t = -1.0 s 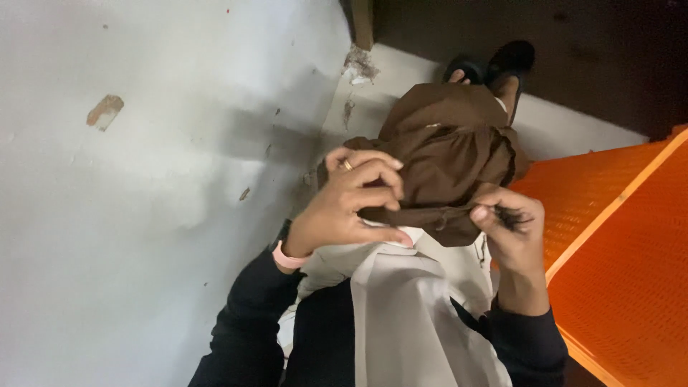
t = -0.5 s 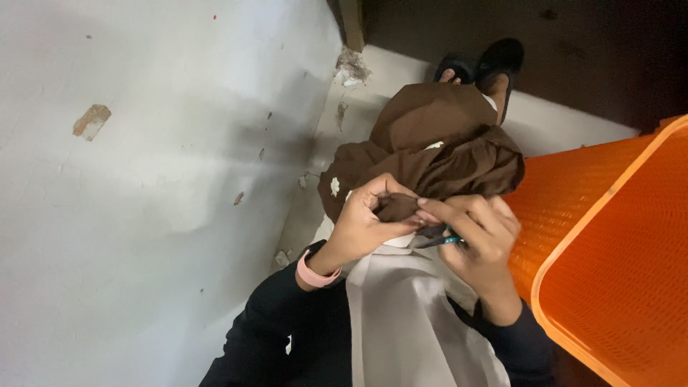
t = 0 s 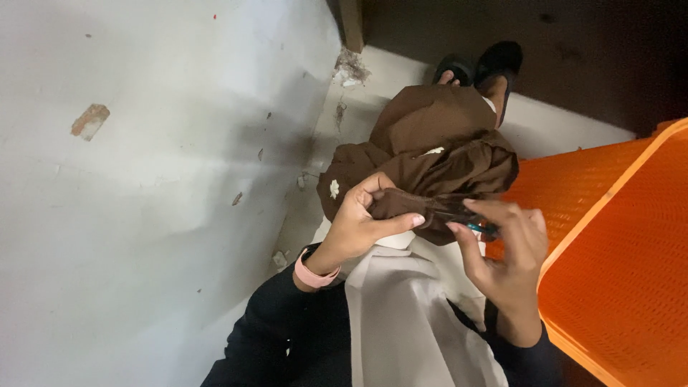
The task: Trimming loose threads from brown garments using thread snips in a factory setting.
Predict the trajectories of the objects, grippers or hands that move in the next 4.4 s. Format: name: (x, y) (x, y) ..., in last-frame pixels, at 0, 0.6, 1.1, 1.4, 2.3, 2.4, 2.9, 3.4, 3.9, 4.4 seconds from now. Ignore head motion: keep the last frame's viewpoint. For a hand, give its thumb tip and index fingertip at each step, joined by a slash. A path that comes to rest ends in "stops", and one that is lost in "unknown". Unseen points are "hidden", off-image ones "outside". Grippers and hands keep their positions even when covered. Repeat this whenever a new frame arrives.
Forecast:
brown garment with white flowers: (430, 163) (427, 162) (427, 165) (427, 163) (412, 165) (410, 164) (427, 173) (424, 178) (422, 180) (412, 179)
black and teal thread snips: (479, 229) (473, 228) (499, 251) (469, 241) (462, 156) (473, 160) (441, 255) (446, 247) (493, 230) (428, 197)
left hand: (414, 221)/(398, 205) (417, 222)/(401, 208) (413, 222)/(399, 205) (407, 216)/(394, 198) (354, 204)/(350, 208) (356, 219)/(350, 212) (393, 183)/(395, 170) (387, 193)/(389, 183) (367, 215)/(360, 224) (373, 192)/(366, 188)
right hand: (450, 223)/(466, 208) (445, 217)/(454, 206) (483, 233)/(470, 231) (445, 211)/(444, 213) (435, 147)/(434, 136) (438, 150)/(438, 143) (411, 265)/(408, 255) (415, 255)/(424, 228) (471, 207)/(473, 204) (413, 190)/(413, 182)

